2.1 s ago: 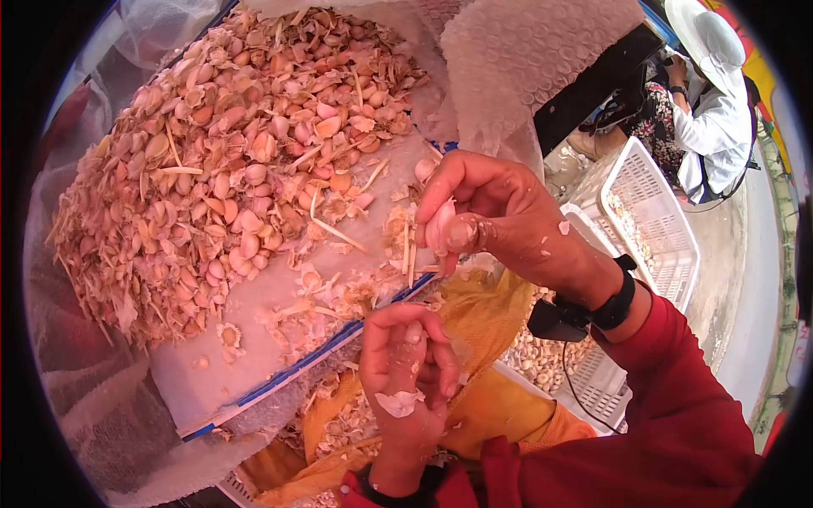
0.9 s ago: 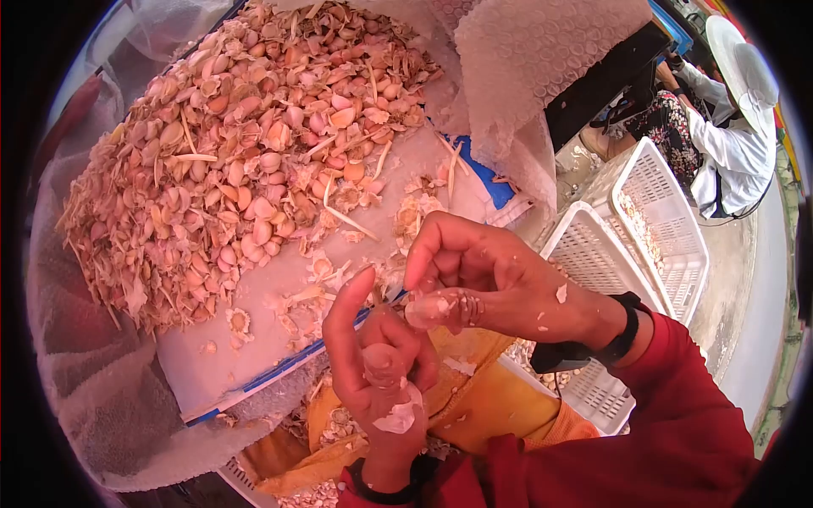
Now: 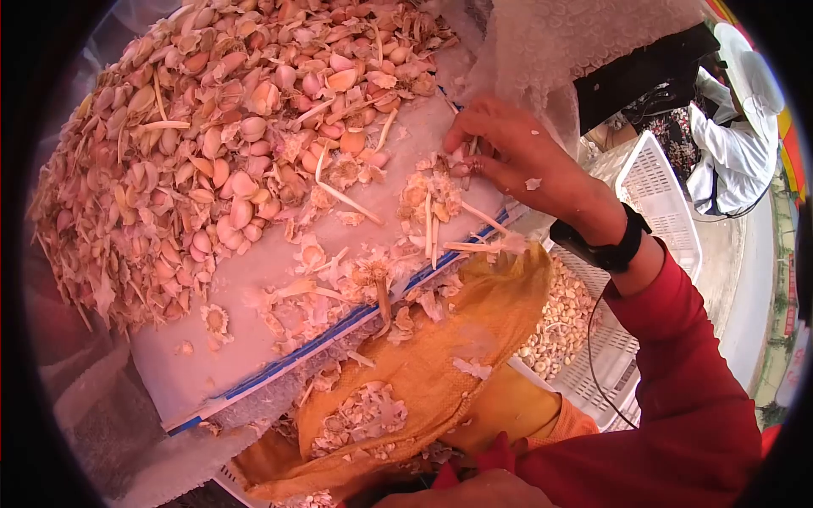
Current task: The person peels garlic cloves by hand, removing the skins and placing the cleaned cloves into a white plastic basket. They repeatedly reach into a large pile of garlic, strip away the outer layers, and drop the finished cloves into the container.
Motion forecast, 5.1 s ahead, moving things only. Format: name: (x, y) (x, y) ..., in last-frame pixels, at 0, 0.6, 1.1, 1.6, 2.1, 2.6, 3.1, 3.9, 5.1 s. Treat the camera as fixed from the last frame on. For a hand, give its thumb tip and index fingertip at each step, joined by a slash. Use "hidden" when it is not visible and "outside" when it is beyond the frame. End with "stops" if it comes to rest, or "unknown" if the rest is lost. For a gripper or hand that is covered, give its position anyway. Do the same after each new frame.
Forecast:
handful of garlic cloves: hidden (408, 367) (368, 351) (376, 371) (381, 360) (387, 348) (360, 359) (383, 381) (358, 367)
left hand: outside (345, 306)/(395, 298) (337, 301)/(364, 318) (345, 314)/(366, 338) (347, 304)/(371, 328) (345, 296)/(383, 320) (330, 307)/(350, 336) (344, 326)/(390, 353) (327, 316)/(355, 348)
right hand: (480, 162)/(465, 148) (429, 363)/(421, 304) (401, 103)/(375, 84) (434, 170)/(429, 149) (496, 134)/(482, 112) (422, 279)/(413, 259) (427, 161)/(409, 144) outside outside

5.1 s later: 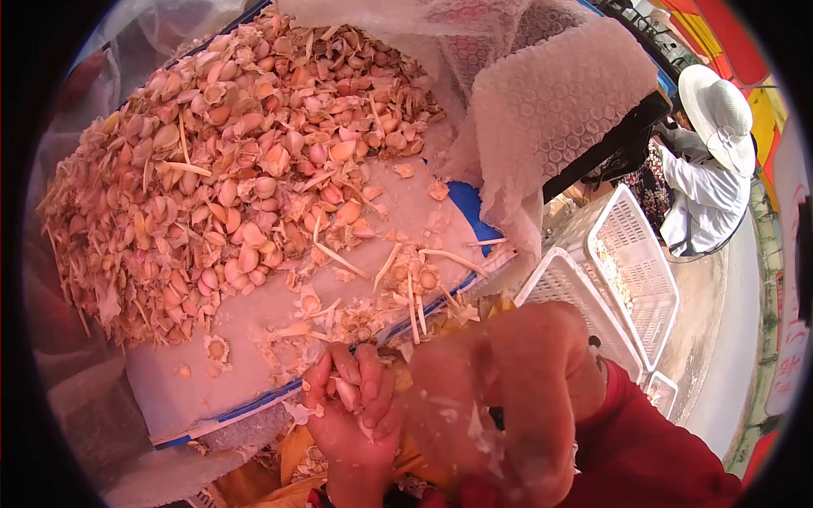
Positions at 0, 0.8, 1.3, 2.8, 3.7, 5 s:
handful of garlic cloves: (347, 395) (342, 377) (335, 383) (312, 438) outside (379, 415)
garlic clove with loose skin: hidden hidden hidden (363, 323) outside hidden
left hand: (323, 353)/(346, 378) (304, 344)/(336, 344) (312, 345)/(334, 365) (284, 397)/(309, 412) outside/(247, 483) (346, 387)/(380, 404)
right hand: (574, 481)/(529, 470) (359, 420)/(341, 375) (390, 197)/(373, 188) (367, 332)/(347, 304) outside/(271, 506) (399, 257)/(401, 244)

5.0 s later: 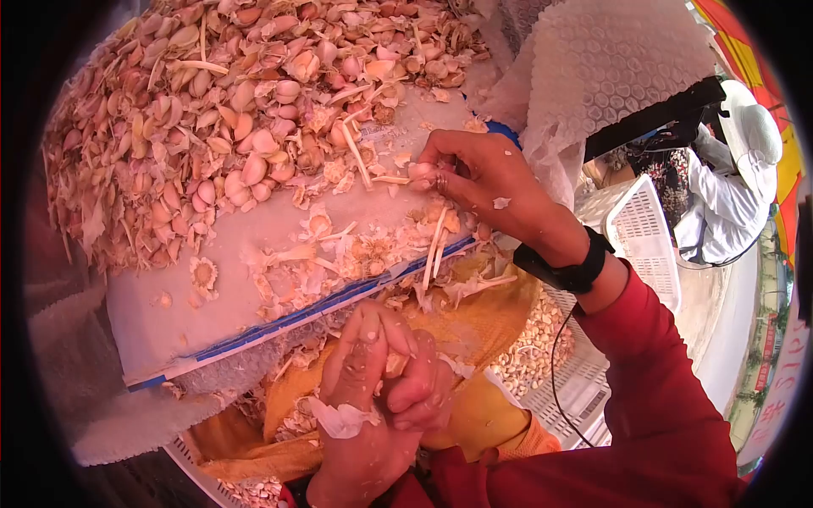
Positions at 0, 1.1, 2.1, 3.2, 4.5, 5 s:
left hand: (357, 323)/(397, 351) (419, 321)/(385, 306) (281, 286)/(304, 326) (354, 297)/(381, 304) outside/(516, 484) (419, 430)/(476, 455)
right hand: (430, 185)/(434, 171) (390, 338)/(349, 220) (437, 98)/(430, 84) (399, 383)/(381, 365) (457, 270)/(454, 264) (454, 140)/(452, 141)

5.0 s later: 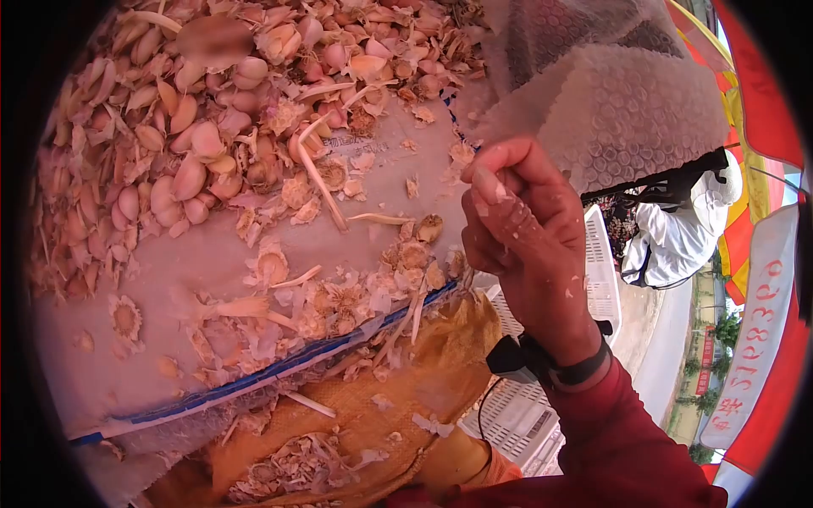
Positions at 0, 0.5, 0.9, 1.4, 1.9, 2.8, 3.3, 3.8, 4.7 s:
handful of garlic cloves: hidden (412, 439) (350, 461) outside hidden hidden outside (323, 419) (290, 418)
garlic bulb piece with root: hidden (441, 91) (478, 488) outside hidden hidden hidden (326, 391) (286, 395)
left hand: outside (390, 383)/(419, 422) (287, 450)/(360, 375) unknown
right hand: (492, 183)/(479, 181) (441, 101)/(440, 78) (543, 506)/(466, 416) outside (602, 476)/(561, 440) (503, 76)/(475, 77) (490, 110)/(473, 105) (437, 86)/(434, 66) (483, 105)/(465, 79)

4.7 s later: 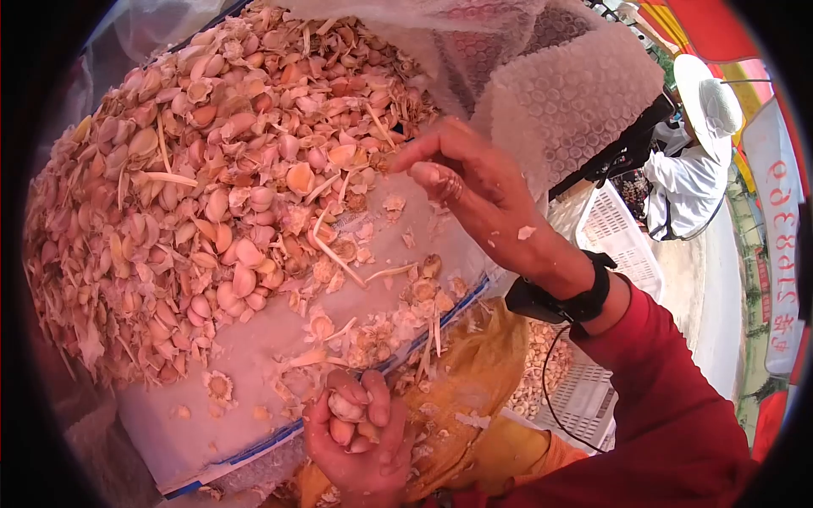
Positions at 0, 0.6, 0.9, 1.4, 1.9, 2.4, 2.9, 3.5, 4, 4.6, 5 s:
handful of garlic cloves: (351, 422) (353, 427) (360, 425) (371, 421) (380, 444) (360, 425) (358, 422) (365, 431) (359, 430) (356, 420) (361, 430)
garlic bulb piece with root: (346, 406) (349, 411) (356, 408) (368, 404) hidden hidden hidden hidden hidden hidden hidden
peach garlic clove: hidden hidden hidden (421, 165) (383, 428) (377, 425) (375, 429) (382, 438) (374, 435) (373, 426) (374, 438)
orange garlic clove: hidden hidden hidden hidden (401, 156) (401, 156) (401, 156) (401, 156) (401, 156) (398, 154) (426, 224)
right hand: (412, 188)/(400, 165) (425, 172)/(419, 160) (403, 165)/(397, 157) (445, 313)/(432, 294) (402, 422)/(392, 411) (409, 392)/(392, 384) (406, 206)/(409, 197) (415, 315)/(414, 294) (404, 332)/(425, 319) (407, 164)/(402, 147) (418, 178)/(424, 161)

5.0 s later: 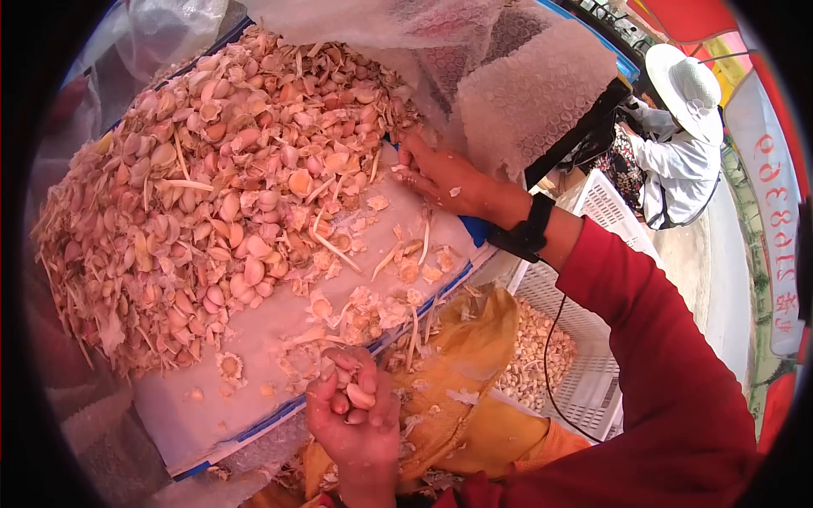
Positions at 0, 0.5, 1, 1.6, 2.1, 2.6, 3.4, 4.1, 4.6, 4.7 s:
handful of garlic cloves: (352, 394) (360, 403) (376, 448) (430, 429) (407, 388) (123, 34) hidden hidden hidden hidden
garlic bulb piece with root: hidden hidden hidden hidden (361, 472) (323, 424) hidden hidden hidden hidden
peach garlic clove: (361, 396) (371, 410) (387, 465) hidden hidden hidden hidden hidden hidden hidden
orange garlic clove: (401, 211) (484, 475) hidden hidden hidden hidden hidden hidden hidden hidden
garlic clove with split husk: hidden hidden hidden hidden hidden hidden hidden (330, 261) (318, 406) (326, 450)
left hand: (325, 370)/(346, 366) (331, 381)/(353, 377) (341, 426)/(374, 428) (463, 423)/(441, 400) (371, 502)/(363, 450) (324, 448)/(340, 412) (309, 378)/(330, 378) (308, 377)/(330, 383) (273, 426)/(296, 383) (281, 474)/(283, 407)
right hand: (402, 177)/(407, 161) (465, 456)/(472, 467) unknown

